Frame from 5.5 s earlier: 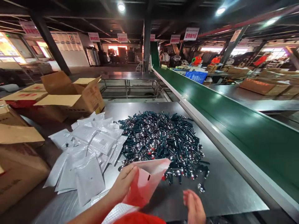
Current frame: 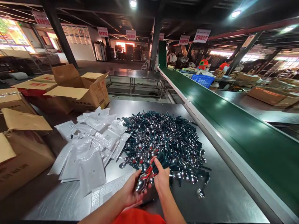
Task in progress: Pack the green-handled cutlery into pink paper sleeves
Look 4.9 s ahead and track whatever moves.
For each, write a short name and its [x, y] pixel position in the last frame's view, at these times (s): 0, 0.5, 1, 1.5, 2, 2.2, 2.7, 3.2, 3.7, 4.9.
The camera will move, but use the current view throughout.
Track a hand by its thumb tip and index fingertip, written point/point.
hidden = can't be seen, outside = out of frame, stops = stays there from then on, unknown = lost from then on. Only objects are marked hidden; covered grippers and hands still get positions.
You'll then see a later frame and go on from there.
bunch of green-handled spoons: [147, 175] [148, 174] [139, 171] [140, 173] [139, 174] [139, 174] [140, 175] [143, 177] [142, 182] [154, 186]
left hand: [143, 168]/[149, 178] [142, 172]/[143, 179] [130, 166]/[133, 175] [132, 170]/[131, 178] [131, 170]/[131, 178] [131, 171]/[130, 176] [132, 172]/[131, 178] [135, 173]/[135, 182] [135, 173]/[135, 183] [135, 188]/[135, 188]
right hand: [154, 159]/[155, 158] [139, 174]/[140, 167] [152, 172]/[152, 169] [156, 171]/[153, 167] [153, 171]/[152, 173] [154, 171]/[152, 165] [151, 169]/[148, 159] [150, 172]/[149, 167] [149, 175]/[146, 168] [163, 178]/[164, 182]

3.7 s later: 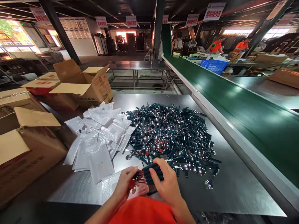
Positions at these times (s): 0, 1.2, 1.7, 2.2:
white bubble mailer sleeve: [116, 185] [122, 186] [125, 186] [133, 164]
bunch of green-handled spoons: [148, 174] [160, 177] [160, 165] [160, 163]
left hand: [140, 166]/[140, 174] [142, 178]/[142, 178] [140, 169]/[138, 171] [146, 163]/[149, 163]
right hand: [154, 168]/[151, 161] [169, 170]/[170, 174] [169, 159]/[169, 162] [168, 164]/[167, 162]

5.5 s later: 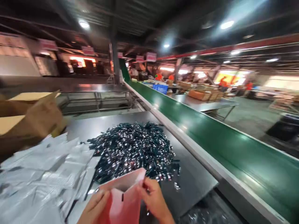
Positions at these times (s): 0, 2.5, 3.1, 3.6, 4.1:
white bubble mailer sleeve: [122, 200] [9, 199] stops
left hand: [109, 189]/[113, 195] [21, 222]/[15, 221] outside/[82, 220] outside outside
right hand: [137, 188]/[134, 193] [138, 219]/[131, 220] [154, 178]/[152, 175] unknown

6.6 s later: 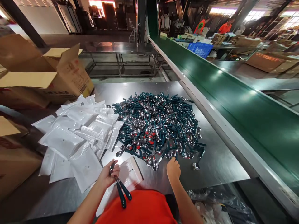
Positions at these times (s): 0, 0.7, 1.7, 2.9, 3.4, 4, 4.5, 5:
bunch of green-handled spoons: [120, 187] [138, 179] [131, 168] [119, 191] [119, 188] [117, 187] [133, 178] [131, 172]
left hand: [116, 160]/[115, 161] [129, 148]/[134, 152] [133, 151]/[130, 156] [119, 161]/[117, 165] [118, 161]/[115, 164] [115, 160]/[112, 165] [125, 145]/[130, 151] [123, 144]/[128, 150]
right hand: [169, 162]/[172, 161] [152, 173]/[147, 177] [129, 174]/[132, 164] [160, 160]/[162, 161] [172, 152]/[176, 152] [173, 158]/[175, 159] [145, 166]/[141, 164] [133, 167]/[131, 161]

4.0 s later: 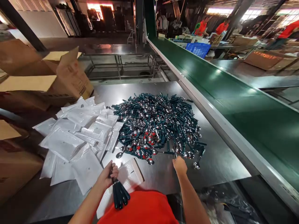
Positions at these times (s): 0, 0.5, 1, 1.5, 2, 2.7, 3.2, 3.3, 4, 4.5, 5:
bunch of green-handled spoons: [118, 188] [133, 179] [131, 173] [127, 170] [136, 161] [137, 172] [133, 165] [132, 167] [133, 173] stops
left hand: [115, 161]/[112, 166] [125, 146]/[130, 152] [123, 145]/[128, 151] [115, 141]/[119, 147] [119, 146]/[123, 143] [135, 159]/[138, 173] [130, 161]/[131, 170] [129, 162]/[129, 171] [131, 166]/[132, 172] [129, 165]/[132, 172] [131, 168]/[132, 174]
right hand: [173, 157]/[175, 159] [145, 167]/[142, 165] [133, 168]/[132, 162] [131, 166]/[134, 159] [148, 153]/[143, 153] [143, 162]/[141, 157] [142, 174]/[144, 166] [140, 174]/[140, 169] [138, 173]/[137, 167] [142, 170]/[140, 160] [142, 169]/[140, 167]

